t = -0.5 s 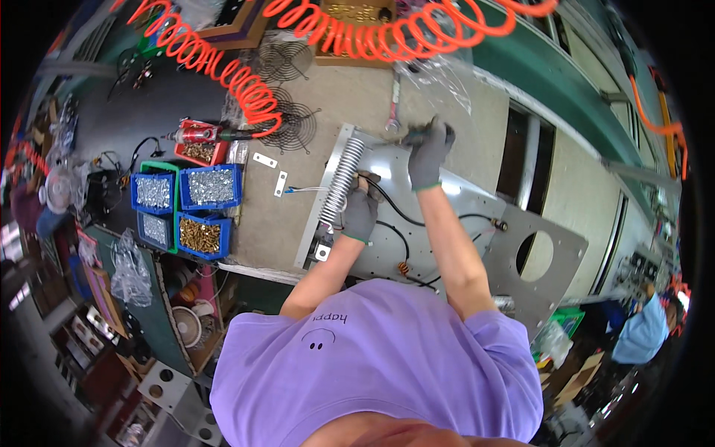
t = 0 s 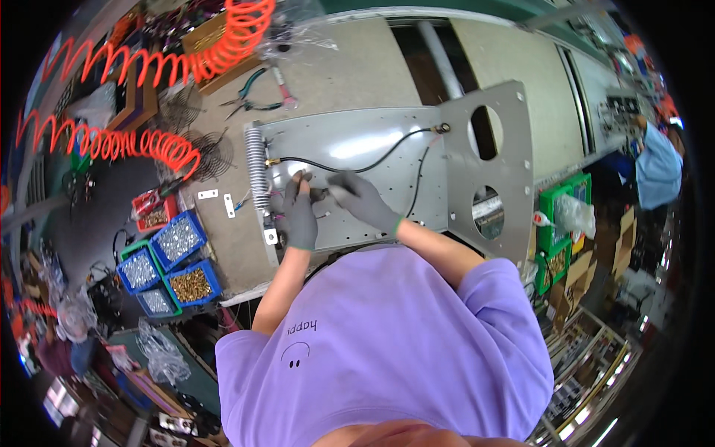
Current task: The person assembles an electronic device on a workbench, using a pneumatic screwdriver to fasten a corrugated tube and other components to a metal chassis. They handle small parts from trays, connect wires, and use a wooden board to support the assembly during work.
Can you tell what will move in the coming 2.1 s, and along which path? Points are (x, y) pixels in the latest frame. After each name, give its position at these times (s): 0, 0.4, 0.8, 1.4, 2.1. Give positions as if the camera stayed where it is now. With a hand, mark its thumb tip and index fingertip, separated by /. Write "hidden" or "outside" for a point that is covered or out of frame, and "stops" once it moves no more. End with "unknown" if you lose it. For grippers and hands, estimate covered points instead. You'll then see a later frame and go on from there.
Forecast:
gray metal chassis with attached hoses: (393, 175) (384, 178) (381, 167) (396, 202) (318, 182)
left hand: (304, 183)/(305, 173) (372, 227)/(378, 230) (357, 229)/(363, 232) (336, 230)/(339, 230) (216, 314)/(217, 308)
right hand: (335, 187)/(336, 179) (442, 245)/(449, 238) (478, 227)/(471, 216) (488, 289)/(470, 294) (306, 289)/(322, 265)

